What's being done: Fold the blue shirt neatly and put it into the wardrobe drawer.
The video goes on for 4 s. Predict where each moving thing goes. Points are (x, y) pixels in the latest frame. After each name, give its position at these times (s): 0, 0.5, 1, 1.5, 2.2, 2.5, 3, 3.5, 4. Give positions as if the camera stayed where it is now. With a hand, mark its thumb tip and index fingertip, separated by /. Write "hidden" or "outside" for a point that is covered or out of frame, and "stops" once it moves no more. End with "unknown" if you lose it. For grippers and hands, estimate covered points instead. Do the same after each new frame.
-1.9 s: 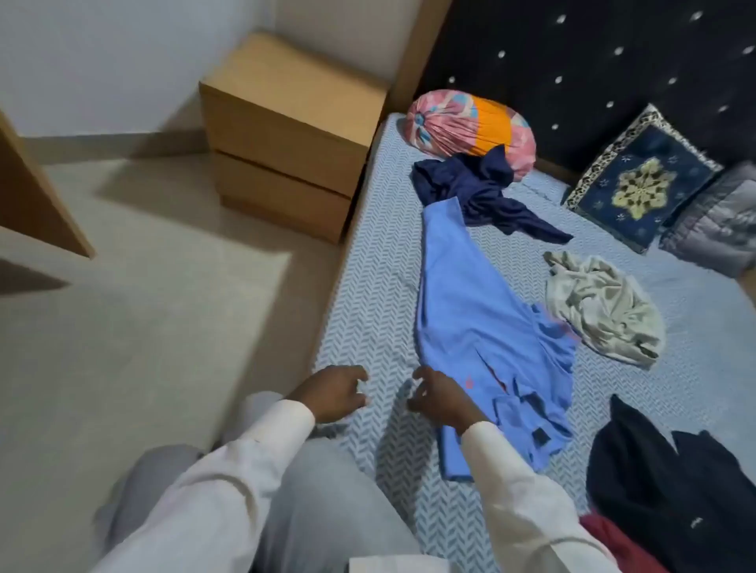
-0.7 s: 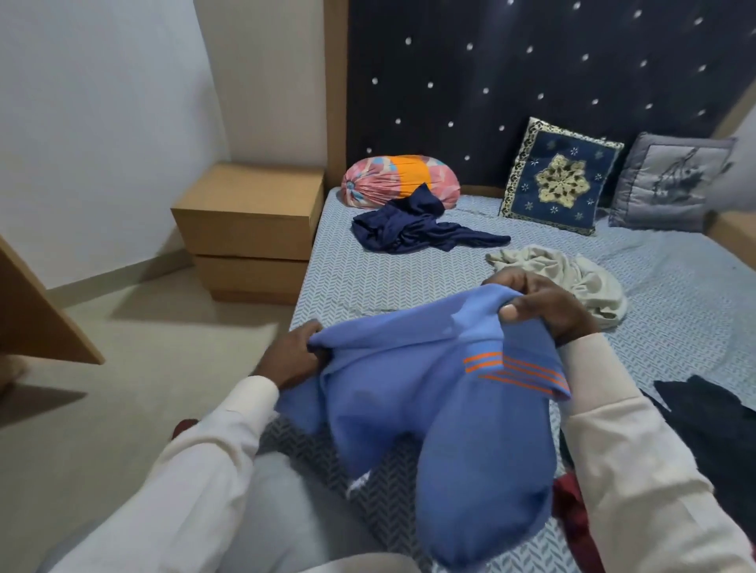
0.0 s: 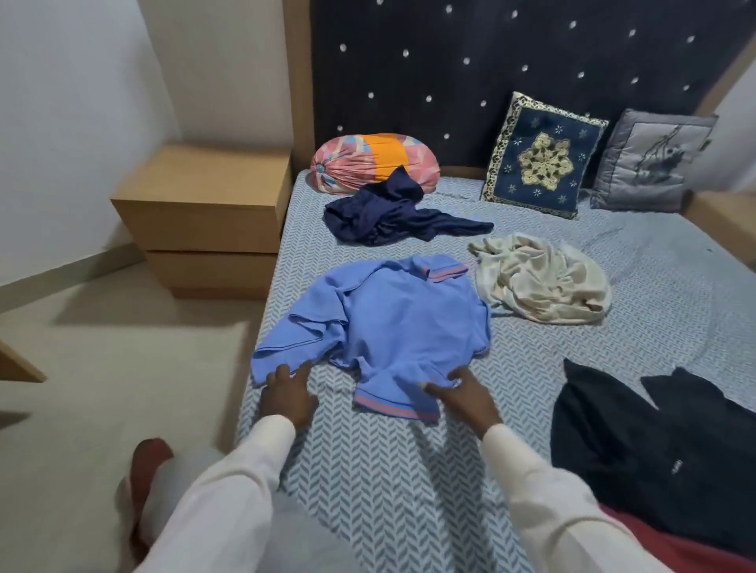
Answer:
light blue polo shirt: (396, 325) (398, 328) (387, 330) (388, 395) (396, 136) (376, 251) (381, 343) (381, 384) (381, 373)
left hand: (315, 395)/(306, 361) (272, 382)/(281, 366) (270, 364)/(270, 366) (232, 385)/(223, 401) (254, 155)/(266, 157) (270, 294)/(279, 290) (239, 419)/(248, 415) (275, 468)/(270, 446) (356, 461)/(359, 412)
right hand: (423, 386)/(449, 386) (520, 366)/(532, 364) (445, 400)/(440, 398) (460, 409)/(477, 396) (531, 152)/(524, 130) (492, 293)/(478, 280) (472, 423)/(463, 418) (495, 446)/(505, 441) (481, 443)/(486, 437)

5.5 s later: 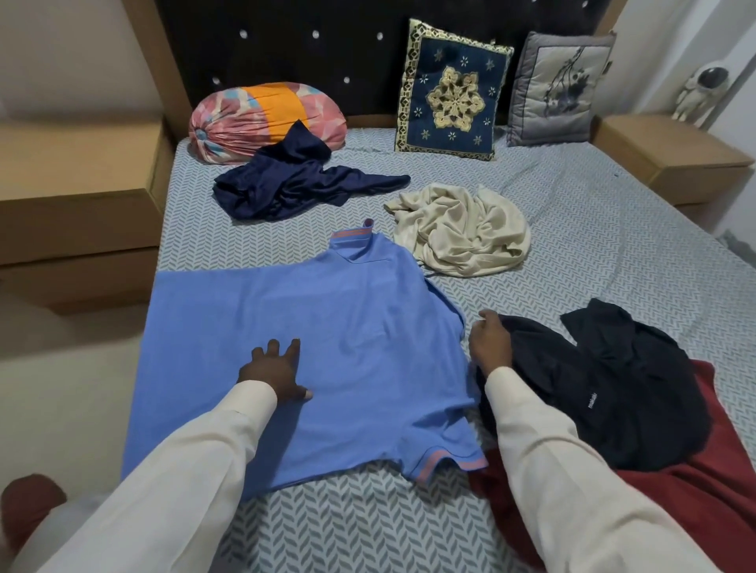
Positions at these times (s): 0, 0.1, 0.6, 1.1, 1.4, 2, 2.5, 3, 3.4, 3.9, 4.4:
light blue polo shirt: (313, 360) (313, 360) (317, 357) (314, 360) (301, 366) (295, 379) (296, 363) (305, 338) (309, 335) (300, 336) (298, 334)
left hand: (310, 393)/(294, 336) (310, 394)/(293, 330) (310, 394)/(301, 325) (311, 393)/(298, 331) (296, 436)/(294, 394) (112, 549)/(148, 512) (130, 500)/(135, 493) (144, 390)/(141, 380) (143, 385)/(126, 372) (327, 429)/(324, 388) (320, 427)/(316, 409)
right hand: (479, 327)/(480, 317) (461, 316)/(470, 307) (441, 292)/(449, 300) (461, 362)/(478, 354) (454, 378)/(460, 365) (401, 444)/(395, 440) (399, 404)/(395, 411) (382, 345)/(381, 351) (367, 343)/(379, 312) (406, 349)/(417, 355) (444, 355)/(451, 336)

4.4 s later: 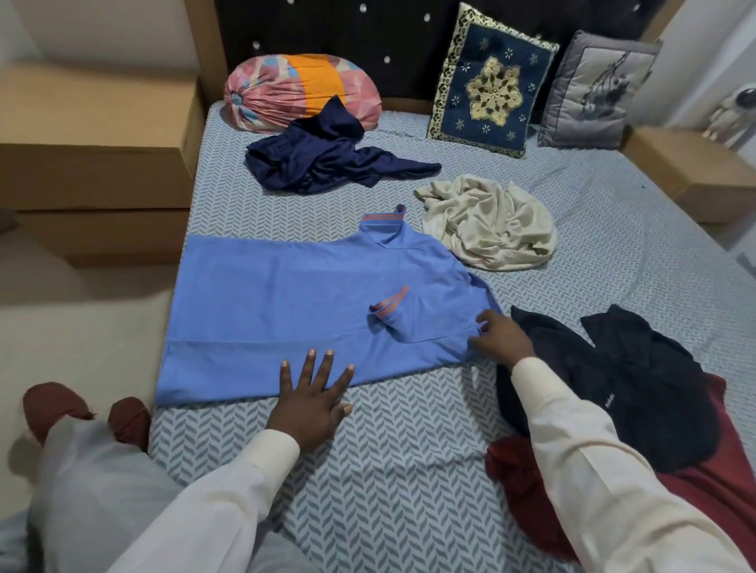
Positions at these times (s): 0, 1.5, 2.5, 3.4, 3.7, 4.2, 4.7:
light blue polo shirt: (325, 310) (331, 315) (332, 327) (334, 332) stops
left hand: (345, 400)/(338, 384) (240, 290)/(233, 267) (154, 321)/(174, 318) (287, 347)/(277, 310) (294, 351)/(277, 310) (295, 355)/(280, 303) (295, 358)/(281, 297)
right hand: (470, 343)/(476, 326) (361, 261)/(357, 248) (380, 308)/(378, 303) (430, 276)/(453, 277) (468, 302)/(495, 305) (437, 279)/(428, 270) (451, 302)/(453, 298)

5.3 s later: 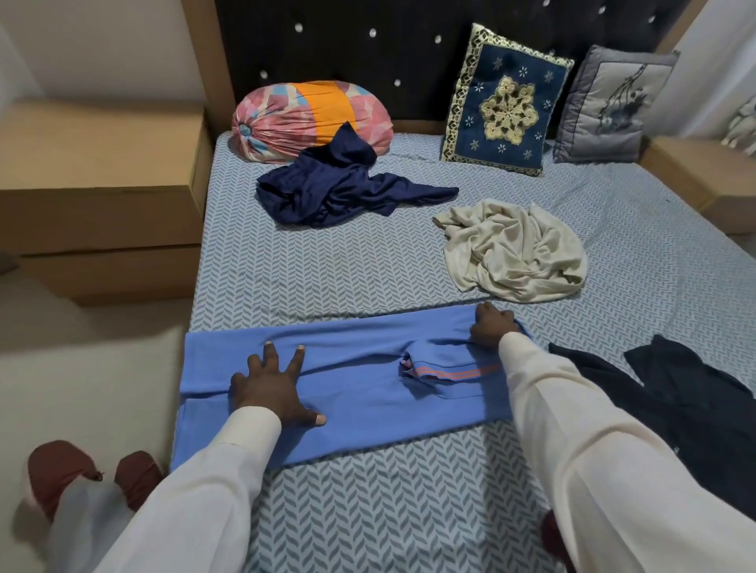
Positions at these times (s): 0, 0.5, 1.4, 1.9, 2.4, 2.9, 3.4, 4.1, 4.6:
light blue polo shirt: (357, 380) (359, 381) (375, 385) (377, 381) (396, 374) (401, 373) (387, 387) (328, 412) (343, 399)
left hand: (324, 420)/(301, 343) (317, 416)/(289, 363) (189, 462)/(175, 465) (191, 454)/(180, 465) (255, 455)/(264, 440) (257, 446)/(226, 417) (233, 474)/(215, 488) (193, 498)/(172, 463) (265, 502)/(282, 436)
right hand: (477, 328)/(481, 314) (526, 399)/(526, 384) (223, 385)/(240, 380) (183, 371)/(203, 356) (263, 365)/(281, 355) (250, 361)/(251, 338) (222, 388)/(221, 353) (225, 398)/(226, 335) (390, 383)/(387, 335)

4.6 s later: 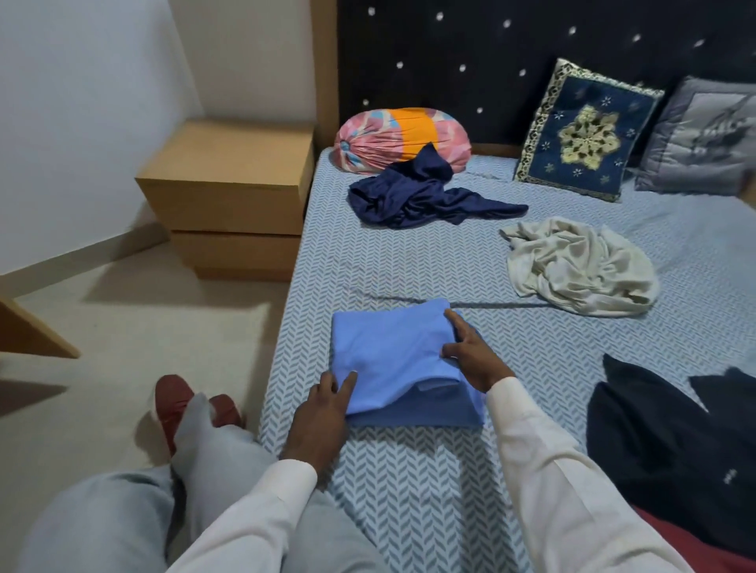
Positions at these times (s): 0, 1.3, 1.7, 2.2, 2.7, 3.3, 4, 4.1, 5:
light blue polo shirt: (402, 364) (407, 366) (407, 369) (410, 365) (359, 391) (353, 385) (388, 386) (388, 394) (397, 399)
left hand: (335, 423)/(352, 378) (403, 379)/(379, 349) (392, 362)/(370, 325) (370, 407)/(353, 419) (267, 387)/(261, 382) (379, 472)/(374, 434) (320, 414)/(331, 400) (296, 400)/(315, 383) (360, 400)/(335, 408)
right hand: (444, 355)/(446, 316) (430, 346)/(440, 331) (431, 339)/(447, 315) (470, 396)/(477, 418) (368, 473)/(371, 492) (452, 384)/(427, 368) (460, 356)/(447, 342) (474, 366)/(468, 363) (441, 396)/(464, 403)

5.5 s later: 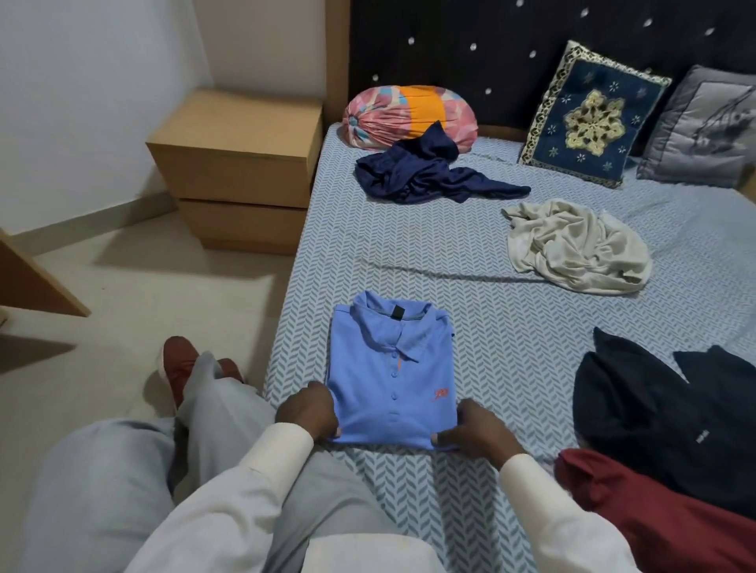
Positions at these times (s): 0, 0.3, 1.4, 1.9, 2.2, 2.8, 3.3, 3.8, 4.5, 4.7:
left hand: (335, 429)/(316, 395) (372, 408)/(377, 398) (367, 315)/(348, 303) (357, 294)/(349, 301) (352, 301)/(352, 305) (348, 299)/(349, 294) (359, 368)/(342, 339) (333, 359)/(321, 355) (340, 300)/(340, 298) (339, 298)/(327, 306)
right hand: (434, 443)/(453, 426) (388, 408)/(391, 408) (377, 338)/(382, 342) (379, 343)/(383, 341) (415, 315)/(416, 301) (426, 319)/(439, 307) (440, 373)/(441, 361) (444, 357)/(455, 349) (441, 311)/(444, 312) (444, 307)/(453, 315)

